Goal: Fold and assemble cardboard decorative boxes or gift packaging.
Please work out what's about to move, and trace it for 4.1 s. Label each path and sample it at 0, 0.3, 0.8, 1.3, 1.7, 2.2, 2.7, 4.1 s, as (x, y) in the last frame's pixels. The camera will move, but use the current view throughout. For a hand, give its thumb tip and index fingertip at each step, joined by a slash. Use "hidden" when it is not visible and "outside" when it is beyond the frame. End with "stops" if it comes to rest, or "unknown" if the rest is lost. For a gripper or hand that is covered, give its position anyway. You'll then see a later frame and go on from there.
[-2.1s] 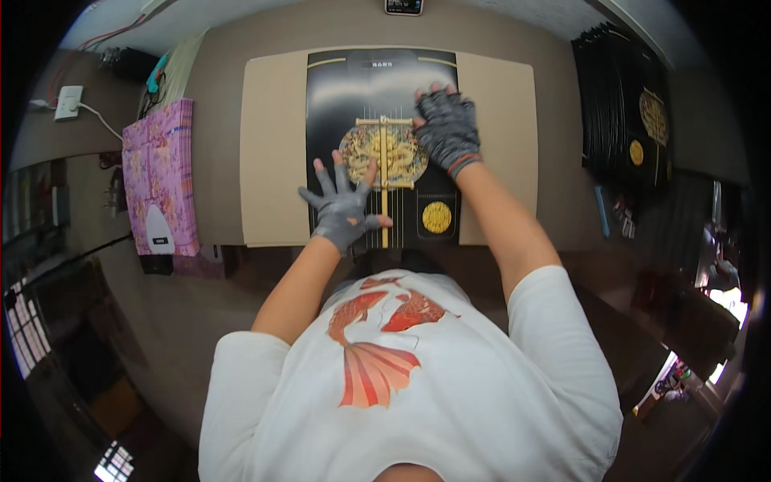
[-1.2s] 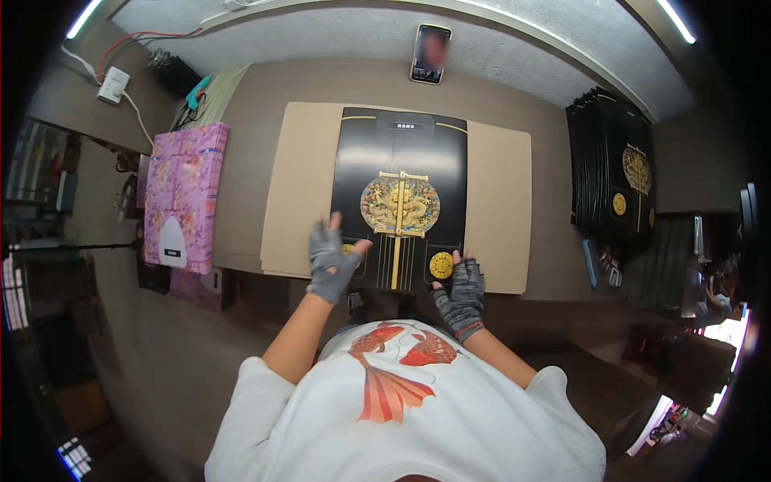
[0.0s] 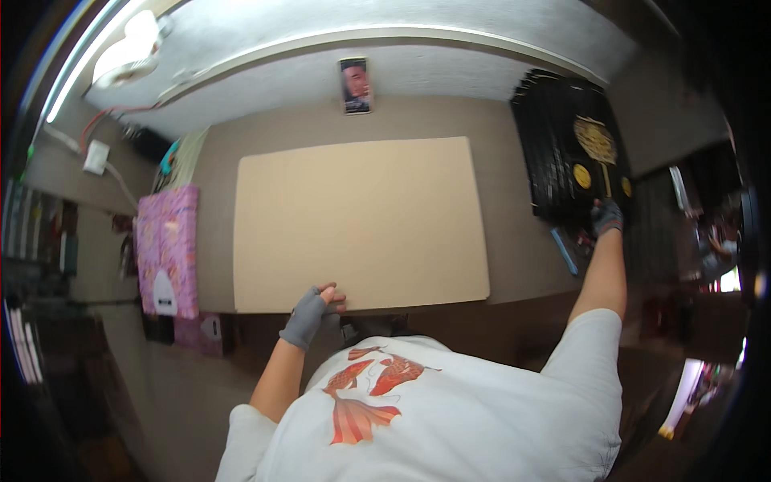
black and gold dragon-print folding card: (595, 145) (572, 133) (578, 131) stops
black and gold dragon-print folding card with tan back: (361, 223) (361, 223) (341, 231) (327, 233) (339, 241) (349, 237) (355, 241) (362, 233)
left hand: (330, 288)/(333, 285) (259, 303)/(237, 294) (250, 293)/(232, 289) (232, 285)/(234, 288) (244, 292)/(244, 288) (324, 255)/(298, 208) (329, 288)/(331, 225) unknown
right hand: (604, 194)/(600, 195) (573, 185)/(576, 182) (462, 296)/(465, 256) (484, 268)/(494, 240) (482, 244)/(486, 236) (470, 242)/(485, 229) (467, 237)/(480, 230) (472, 238)/(491, 229)

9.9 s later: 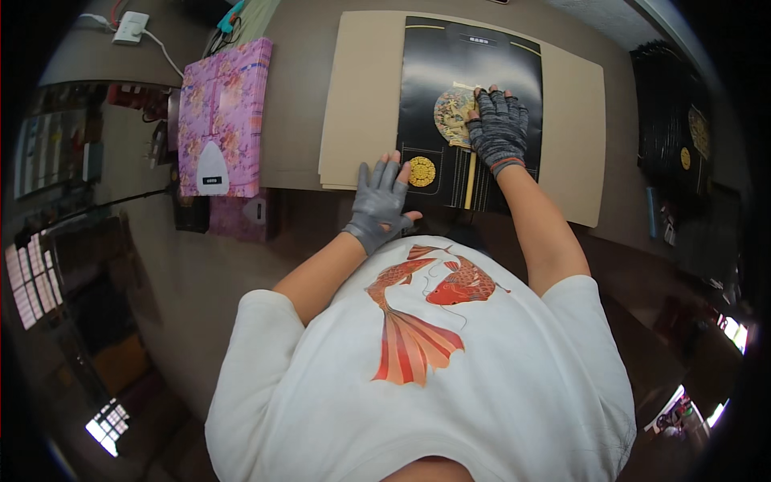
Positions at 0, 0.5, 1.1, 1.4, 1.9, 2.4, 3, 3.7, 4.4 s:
black and gold dragon-print folding card with tan back: (471, 113) (481, 114) (477, 115) (468, 113) (504, 118) (506, 121) (504, 126) (505, 122) (496, 109)
left hand: (418, 217)/(411, 161) (441, 207)/(417, 142) (358, 174)/(362, 169) (354, 175)/(347, 161) (452, 200)/(475, 164) (447, 203)/(465, 160) (453, 202)/(462, 165) (455, 203)/(461, 167) (457, 212)/(464, 172)
right hand: (472, 113)/(480, 88) (479, 138)/(483, 119) (413, 150)/(432, 98) (388, 174)/(387, 117) (493, 123)/(486, 125) (472, 132)/(485, 133) (471, 141)/(487, 139) (475, 147)/(490, 141) (388, 155)/(368, 142)

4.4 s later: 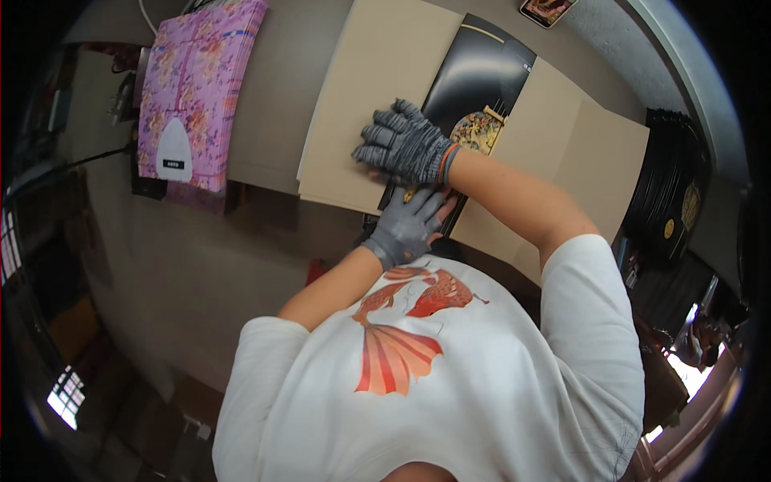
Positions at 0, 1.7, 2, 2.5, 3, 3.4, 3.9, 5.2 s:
black and gold dragon-print folding card with tan back: (506, 145) (517, 165) (498, 151) (493, 146) (493, 147) (487, 146) (487, 150) (498, 148)
left hand: (437, 237)/(454, 200) (452, 169)/(465, 143) (466, 144)/(477, 113) (472, 185)/(491, 123) (472, 187)/(491, 131) unknown
right hand: (377, 166)/(358, 148) (628, 248)/(637, 233) (501, 202)/(536, 164) unknown

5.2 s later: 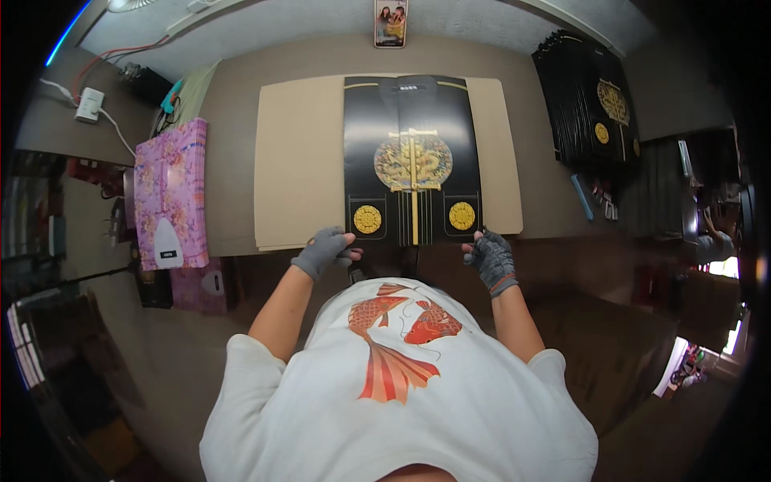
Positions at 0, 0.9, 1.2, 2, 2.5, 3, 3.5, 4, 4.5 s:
black and gold dragon-print folding card with tan back: (412, 160) (418, 146) (416, 146) (432, 149) (492, 151) (575, 133) (611, 111) stops
tan cardboard sheet: (301, 163) (301, 163) (301, 163) (301, 163) (301, 163) (301, 163) (301, 163) (301, 163) (391, 154)
left hand: (352, 234)/(354, 238) (428, 200)/(412, 149) (427, 203)/(411, 152) (363, 215)/(356, 221) (429, 230)/(429, 234) (390, 208)/(392, 211) (393, 210)/(395, 216) (407, 212)/(410, 218) (292, 213)/(253, 191)
right hand: (477, 231)/(478, 228) (477, 160)/(485, 140) (444, 158)/(445, 132) (484, 201)/(488, 182) (484, 215)/(479, 224) (597, 184)/(593, 184) (614, 159)/(610, 160) (567, 160)/(563, 158) (491, 197)/(524, 171)

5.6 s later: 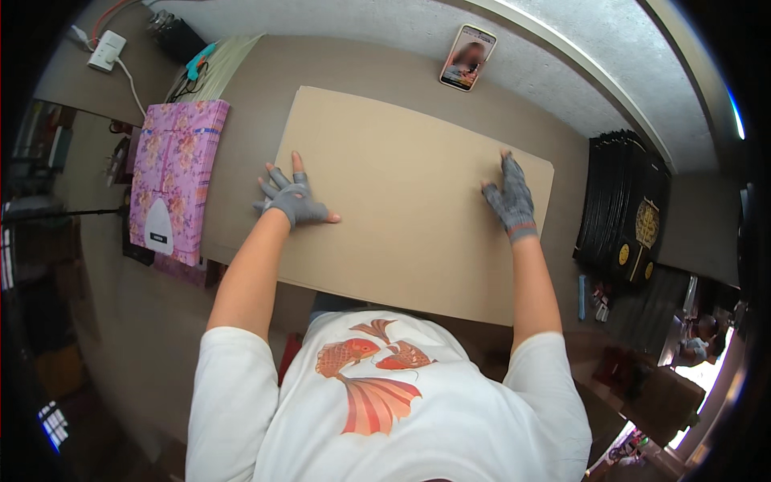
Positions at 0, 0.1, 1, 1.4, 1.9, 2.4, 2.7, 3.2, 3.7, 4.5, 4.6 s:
tan cardboard sheet: (404, 205) (404, 205) (404, 205) (419, 208) (417, 211) (411, 208) (410, 206) (411, 211) (405, 208) (391, 211) (387, 211)
left hand: (336, 223)/(292, 154) (341, 218)/(294, 151) (338, 222)/(293, 156) (335, 213)/(292, 148) (335, 212)/(294, 149) (286, 277)/(278, 224) (288, 276)/(288, 232) (273, 257)/(293, 233) (271, 247)/(252, 200) (251, 219)/(233, 201) (250, 218)/(237, 207)
right hand: (485, 184)/(506, 150) (476, 149)/(488, 115) (507, 198)/(522, 173) (490, 303)/(524, 272) (493, 292)/(529, 275) (470, 323)/(488, 284) (487, 313)/(492, 285) (576, 303)/(563, 287) (515, 279)/(519, 267) (502, 280)/(503, 270) (502, 278)/(504, 267)

